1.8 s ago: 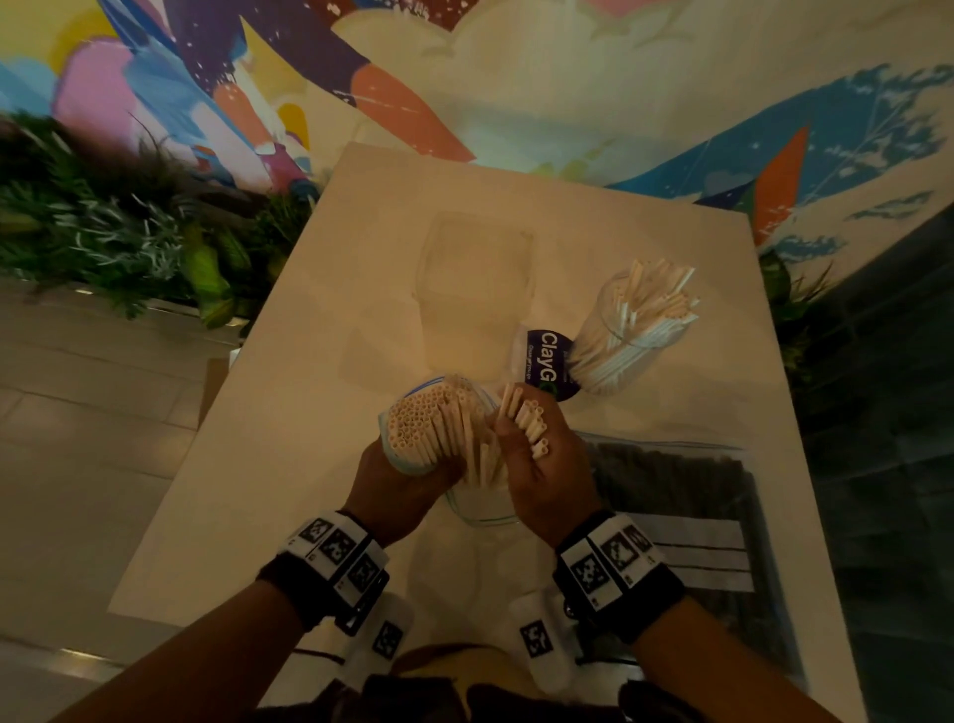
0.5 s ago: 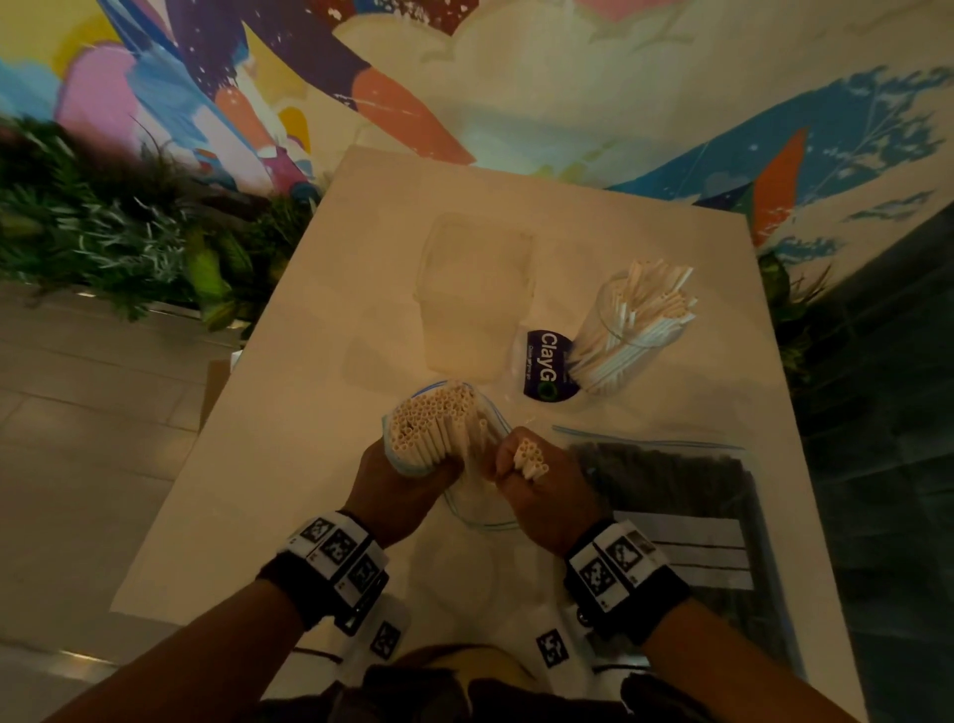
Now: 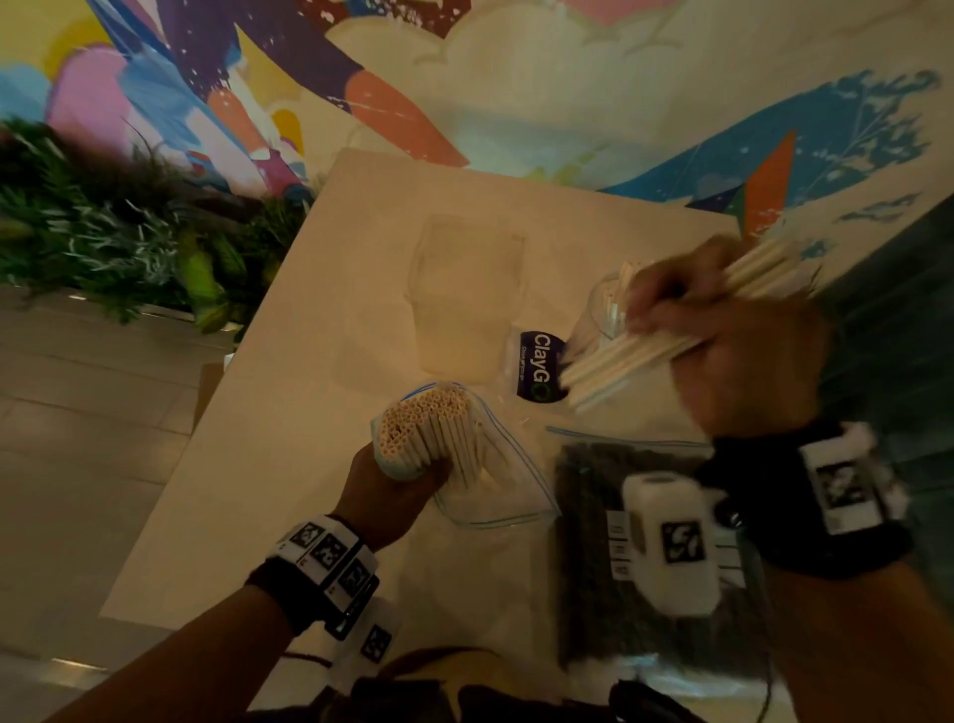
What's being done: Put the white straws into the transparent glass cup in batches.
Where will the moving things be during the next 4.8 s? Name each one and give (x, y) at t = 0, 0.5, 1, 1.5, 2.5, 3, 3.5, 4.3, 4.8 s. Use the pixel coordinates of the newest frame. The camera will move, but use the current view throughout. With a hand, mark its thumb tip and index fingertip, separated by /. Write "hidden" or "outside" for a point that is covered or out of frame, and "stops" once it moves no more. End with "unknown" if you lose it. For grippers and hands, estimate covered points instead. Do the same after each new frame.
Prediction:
bunch of white straws: (683, 323) (714, 248) (663, 288) (630, 313) hidden hidden hidden hidden hidden
left hand: (444, 462)/(435, 424) (451, 461)/(435, 422) (446, 465)/(434, 425) (449, 464)/(433, 424) (448, 464)/(437, 420) (453, 467)/(445, 424) (455, 469)/(444, 427) (468, 476)/(456, 425) (460, 465)/(449, 423)
right hand: (636, 318)/(702, 293) (691, 227)/(737, 210) (643, 258)/(646, 251) (652, 252)/(660, 265) (615, 262)/(632, 235) (496, 480)/(471, 411) (478, 505)/(479, 400) (481, 446)/(476, 428) (475, 449)/(473, 442)

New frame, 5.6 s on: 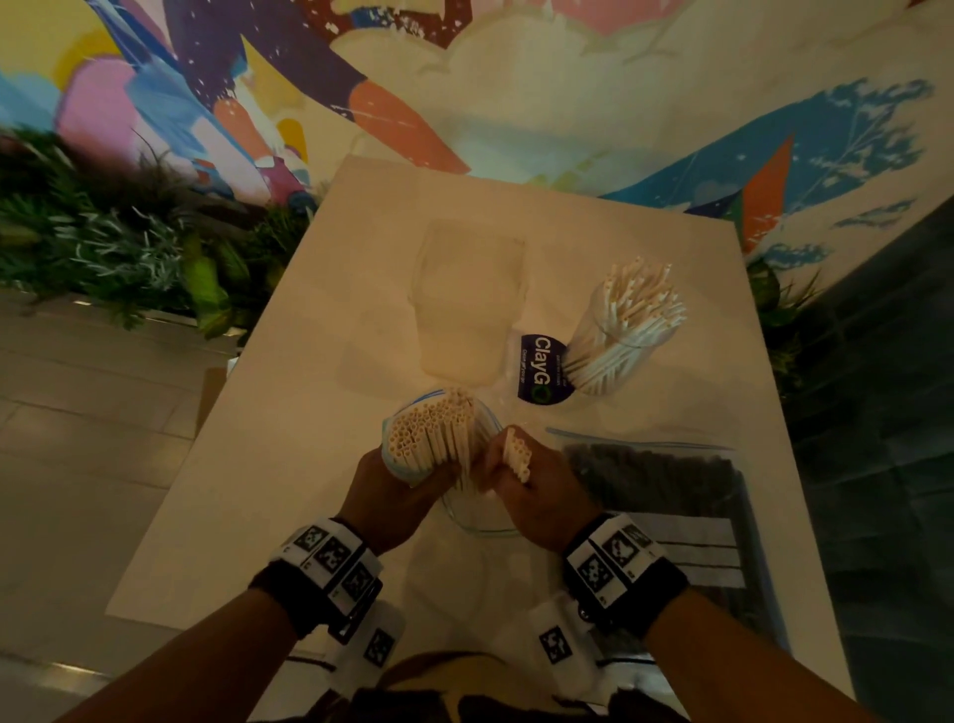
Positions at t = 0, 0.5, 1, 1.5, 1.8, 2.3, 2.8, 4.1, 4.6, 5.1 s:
bunch of white straws: (514, 455) (749, 252) (746, 227) (686, 273) (691, 276) hidden hidden hidden hidden hidden
bunch of white straws: hidden hidden hidden hidden hidden hidden hidden hidden (516, 425) (541, 444)
left hand: (451, 467)/(446, 430) (447, 463)/(440, 434) (446, 465)/(440, 437) (446, 465)/(443, 436) (445, 466)/(441, 434) (449, 463)/(442, 435) (451, 463)/(443, 431) (470, 482)/(424, 384) (455, 456)/(442, 409) (459, 456)/(445, 411)
right hand: (493, 464)/(493, 469) (733, 180)/(772, 192) (765, 166)/(795, 160) (681, 233)/(684, 237) (658, 240)/(728, 221) (661, 249)/(687, 230) (635, 266)/(642, 254) (469, 449)/(466, 415) (494, 427)/(498, 423) (513, 462)/(517, 460)

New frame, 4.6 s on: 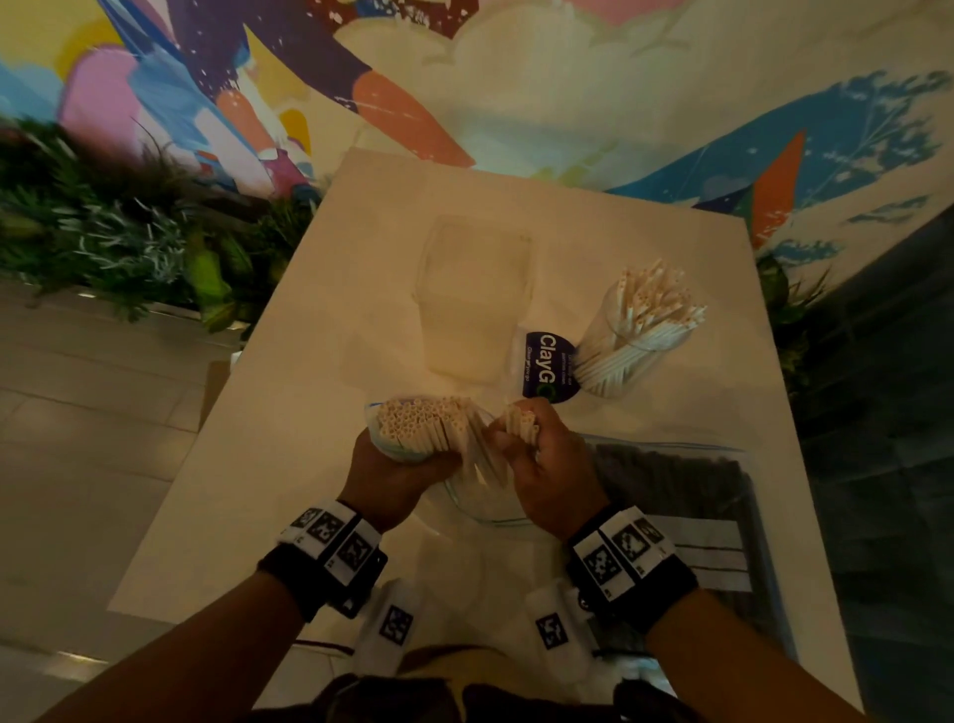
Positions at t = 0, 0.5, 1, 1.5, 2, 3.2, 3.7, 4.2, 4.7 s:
clear zip bag of white straws: (443, 444) (446, 443) (456, 449) stops
bunch of white straws: (520, 426) (546, 446) (600, 413) (844, 188) (756, 230) hidden hidden hidden hidden
right hand: (498, 428)/(502, 424) (517, 463)/(521, 462) (567, 417)/(598, 399) (804, 153)/(879, 140) (732, 205)/(787, 188) (708, 216)/(788, 172) (681, 219)/(715, 194) (661, 273)/(663, 242) (632, 244)/(680, 210)

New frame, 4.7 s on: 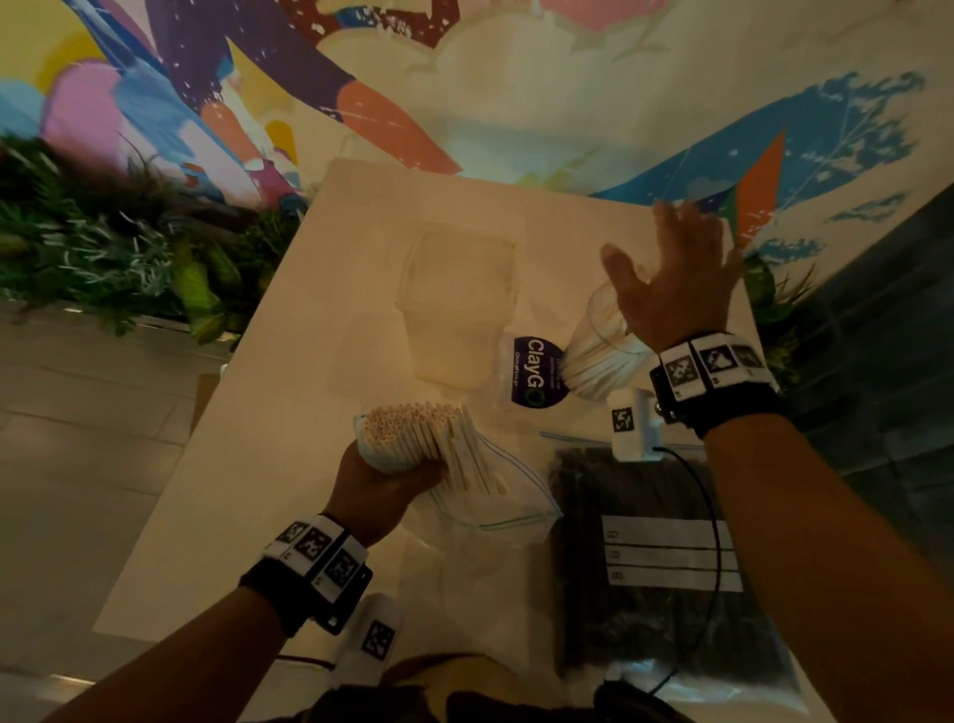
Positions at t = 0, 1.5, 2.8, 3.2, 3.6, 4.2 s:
bunch of white straws: hidden (519, 442) (798, 235) (765, 237) (763, 247) (657, 294)
right hand: (613, 249)/(660, 213) (497, 464)/(497, 461) (765, 218)/(850, 187) (723, 222)/(788, 207) (727, 233)/(792, 217) (651, 272)/(640, 273)

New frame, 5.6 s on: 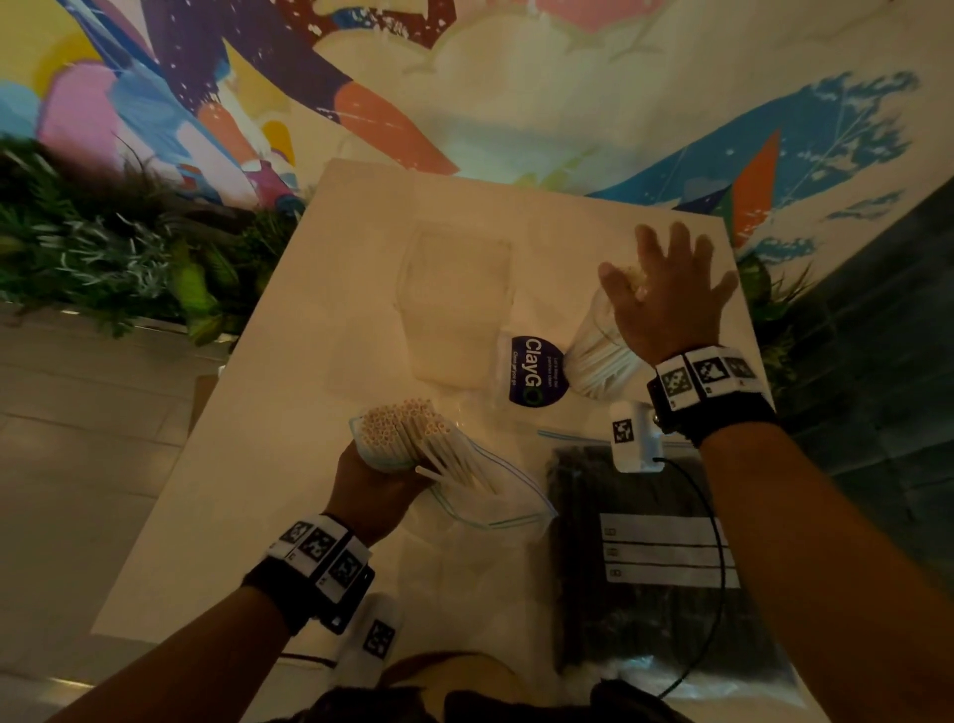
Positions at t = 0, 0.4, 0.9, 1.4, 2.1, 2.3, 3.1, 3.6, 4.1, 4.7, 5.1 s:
bunch of white straws: hidden hidden hidden (488, 449) (511, 421) (516, 454) (560, 428) (559, 435) (689, 331) (814, 181) (744, 234)
left hand: (444, 468)/(429, 420) (450, 472)/(431, 424) (463, 481)/(446, 420) (455, 461)/(429, 423) (441, 464)/(427, 422) (445, 465)/(428, 422) (447, 467)/(429, 429) (447, 468)/(425, 431) stops
right hand: (610, 271)/(642, 239) (461, 506)/(462, 405) (457, 470)/(457, 451) (474, 452)/(468, 430) (496, 426)/(492, 429) (495, 480)/(494, 469) (528, 463)/(545, 440) (515, 464)/(530, 452) (666, 370)/(734, 331) (762, 169)/(851, 129) (714, 221)/(769, 198)

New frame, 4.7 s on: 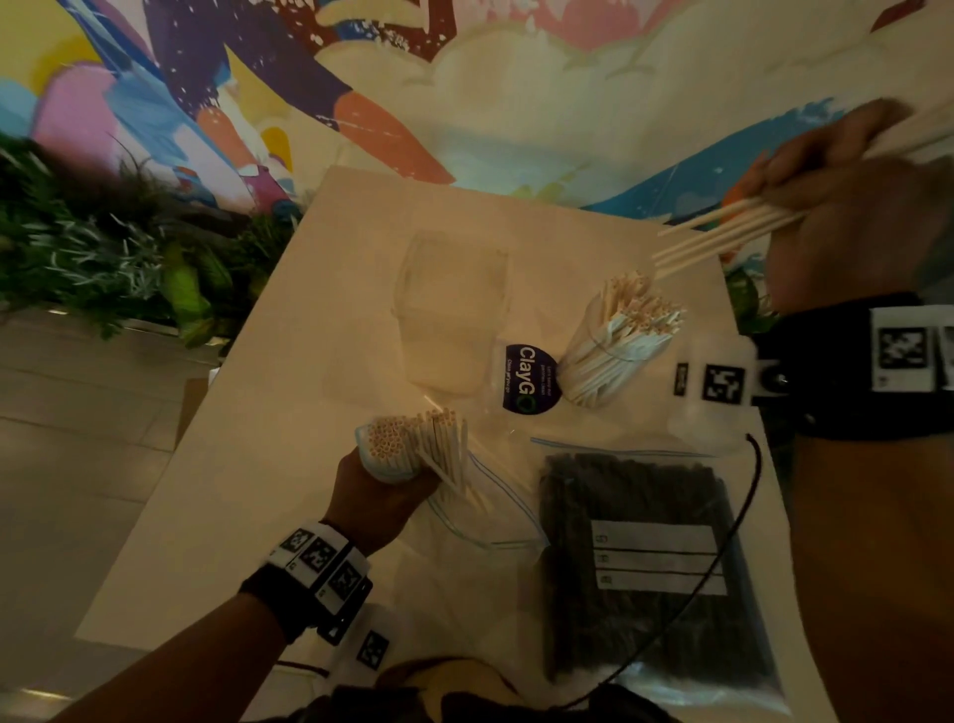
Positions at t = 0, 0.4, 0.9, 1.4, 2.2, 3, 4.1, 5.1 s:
bunch of white straws: (797, 201) (733, 250) (689, 283) hidden hidden hidden hidden hidden
bunch of white straws: hidden hidden hidden hidden hidden hidden (507, 461) (799, 238)
right hand: (750, 189)/(832, 154) (704, 237)/(756, 216) (669, 253)/(680, 255) (698, 211)/(769, 182) (613, 267)/(622, 241) (430, 496)/(458, 409) (472, 467)/(479, 477) (717, 216)/(786, 213)

